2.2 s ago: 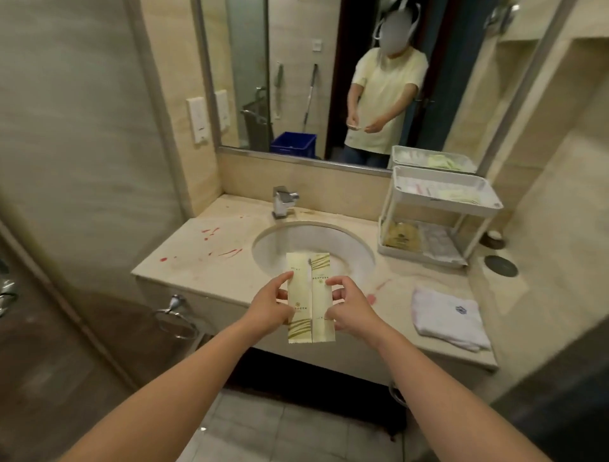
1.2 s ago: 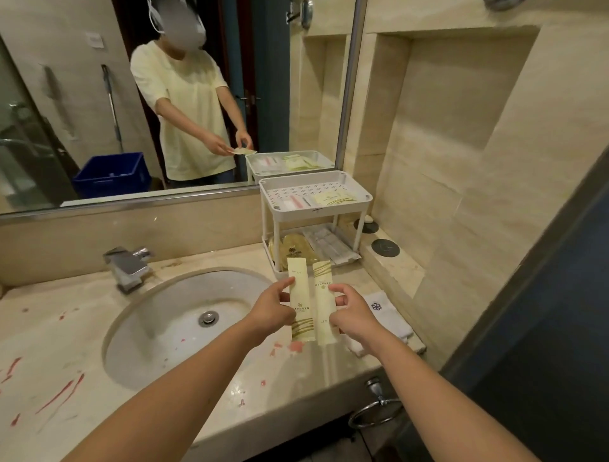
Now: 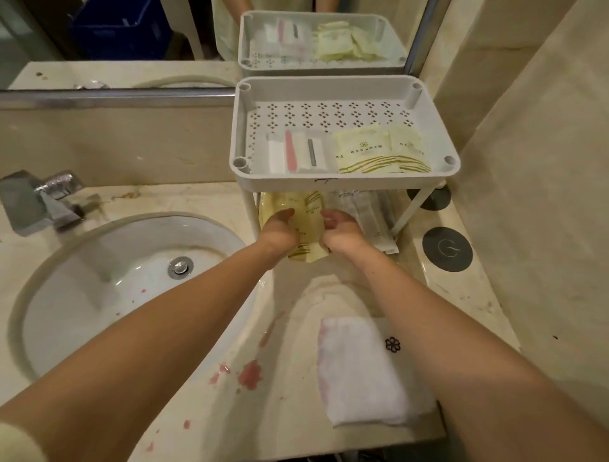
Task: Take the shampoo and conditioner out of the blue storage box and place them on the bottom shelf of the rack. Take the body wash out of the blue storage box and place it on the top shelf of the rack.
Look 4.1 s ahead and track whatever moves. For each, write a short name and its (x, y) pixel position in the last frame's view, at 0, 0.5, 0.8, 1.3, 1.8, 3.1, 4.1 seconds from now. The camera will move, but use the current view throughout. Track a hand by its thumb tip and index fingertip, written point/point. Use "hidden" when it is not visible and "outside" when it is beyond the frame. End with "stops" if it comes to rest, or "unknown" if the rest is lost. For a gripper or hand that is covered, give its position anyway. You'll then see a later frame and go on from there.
pale yellow toiletry packet: (299, 231) (301, 219) (299, 218) (295, 213) (295, 213) hidden hidden
pale yellow toiletry packet: (317, 229) (318, 216) (316, 216) (313, 212) (313, 212) hidden hidden
left hand: (290, 233)/(290, 210) (291, 216)/(289, 197) (290, 215)/(286, 198) (289, 237)/(291, 206) (263, 275)/(267, 248) outside unknown
right hand: (324, 240)/(320, 212) (327, 222)/(312, 213) (321, 219)/(317, 197) (320, 225)/(315, 205) (293, 271)/(289, 242) outside unknown

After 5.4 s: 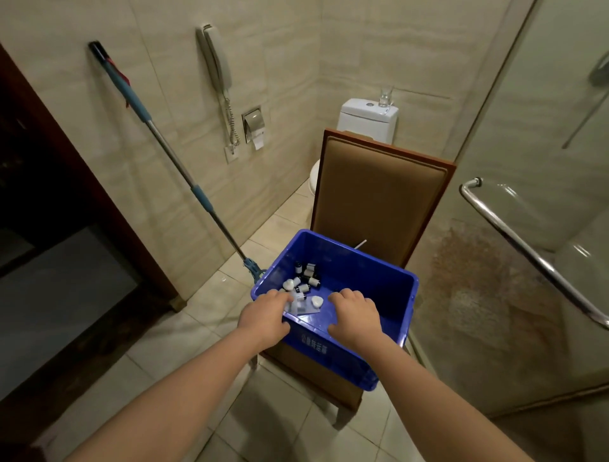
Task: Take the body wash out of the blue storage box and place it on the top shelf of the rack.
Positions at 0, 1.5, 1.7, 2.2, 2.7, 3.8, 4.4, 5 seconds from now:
translucent white toiletry sachet: (296, 305) (296, 305) (289, 305) (288, 306) (294, 301) (316, 252) (356, 303) outside
translucent white toiletry sachet: (309, 306) (309, 306) (300, 305) (299, 309) (307, 305) (348, 263) (393, 312) outside
left hand: (287, 320)/(293, 297) (293, 309)/(275, 308) (295, 310)/(273, 308) (292, 311)/(272, 308) (295, 303)/(286, 302) (309, 245)/(309, 236) (366, 275)/(365, 284) outside/(459, 461)
right hand: (330, 321)/(330, 297) (304, 301)/(305, 293) (300, 302)/(305, 293) (300, 305)/(307, 303) (313, 304)/(315, 300) (351, 276)/(353, 269) (387, 331)/(397, 322) outside

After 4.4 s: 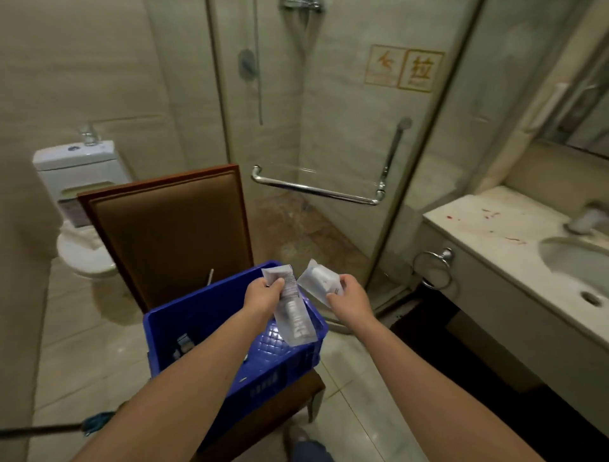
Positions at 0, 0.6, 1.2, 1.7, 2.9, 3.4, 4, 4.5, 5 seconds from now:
translucent white toiletry sachet: (290, 306) (413, 321) (540, 334) outside outside outside outside outside outside
translucent white toiletry sachet: (320, 283) (450, 305) (586, 330) outside outside outside outside outside outside
left hand: (281, 280)/(284, 287) (421, 321)/(414, 313) (555, 327)/(540, 315) outside outside outside outside outside outside
right hand: (333, 296)/(331, 285) (465, 324)/(463, 313) outside outside outside outside outside outside outside

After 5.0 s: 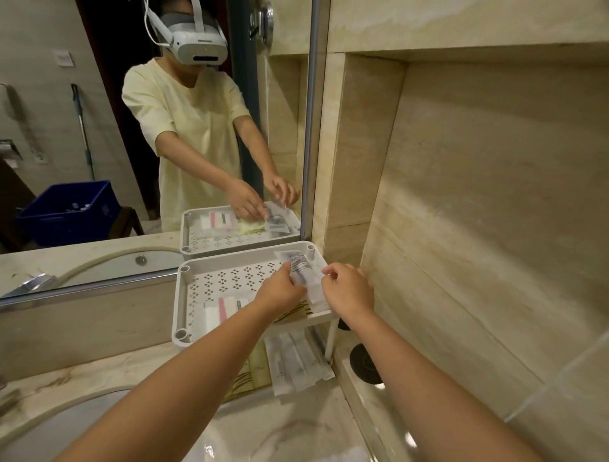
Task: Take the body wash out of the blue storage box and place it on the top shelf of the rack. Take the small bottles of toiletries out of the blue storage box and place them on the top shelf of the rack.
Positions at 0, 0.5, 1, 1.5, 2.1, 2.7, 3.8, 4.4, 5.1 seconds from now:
translucent white toiletry sachet: (304, 276) (288, 278) (288, 278) (288, 278) hidden hidden hidden hidden hidden
left hand: (302, 286)/(293, 262) (279, 286)/(278, 275) (184, 324)/(183, 307) outside unknown
right hand: (330, 275)/(323, 269) (304, 278)/(301, 263) (207, 323)/(203, 302) outside unknown

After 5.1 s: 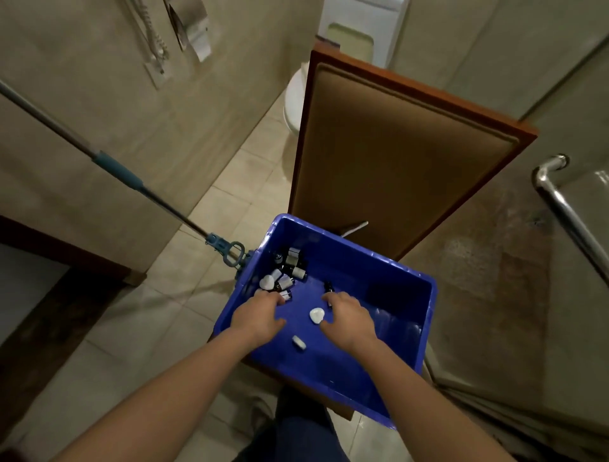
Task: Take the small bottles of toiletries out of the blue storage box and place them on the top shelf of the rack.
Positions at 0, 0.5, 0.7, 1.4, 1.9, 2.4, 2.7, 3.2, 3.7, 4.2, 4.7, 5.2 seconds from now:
small dark bottle with cream label: (285, 283) (285, 283) (285, 283) (287, 292) (288, 299) (284, 298) (291, 293) (299, 277) (349, 264) (458, 386) outside hidden
small dark bottle with cream label: (297, 273) (297, 273) (297, 273) (291, 276) (298, 286) (301, 296) (311, 295) (323, 315) (377, 321) outside outside hidden
left hand: (285, 315)/(283, 296) (287, 309)/(282, 294) (288, 304)/(283, 289) (283, 292)/(286, 284) (284, 300)/(283, 292) (290, 294)/(284, 292) (286, 289)/(289, 296) (292, 273)/(305, 285) (361, 265)/(360, 261) (515, 400)/(504, 403) outside unknown
right hand: (321, 319)/(324, 295) (324, 307)/(324, 294) (318, 300)/(318, 286) (298, 281)/(295, 268) (299, 293)/(304, 287) (304, 307)/(300, 295) (304, 309)/(307, 291) (318, 312)/(316, 302) (374, 297)/(374, 286) outside outside unknown

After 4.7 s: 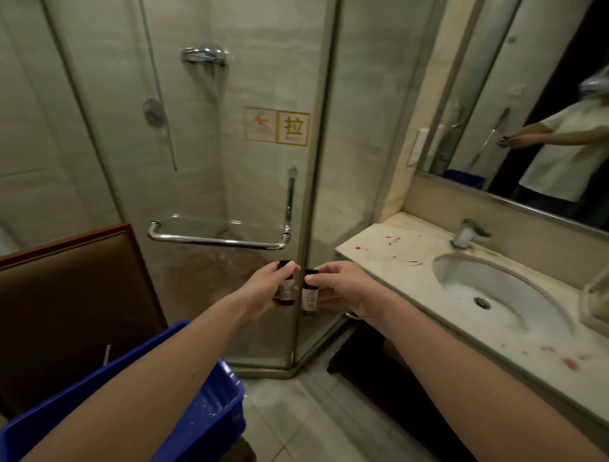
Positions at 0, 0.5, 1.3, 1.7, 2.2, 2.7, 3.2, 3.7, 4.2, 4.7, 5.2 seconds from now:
small dark bottle with cream label: (285, 283) (416, 260) (564, 228) (603, 209) outside outside outside outside stops
small dark bottle with cream label: (310, 292) (444, 265) (589, 233) outside outside outside outside outside stops
left hand: (294, 265)/(301, 271) (428, 250)/(430, 244) (579, 224)/(578, 219) outside outside outside outside outside outside outside (561, 232)/(555, 221)
right hand: (302, 282)/(307, 278) (437, 260)/(440, 253) (590, 229)/(589, 222) outside outside outside outside outside outside outside (576, 237)/(571, 225)

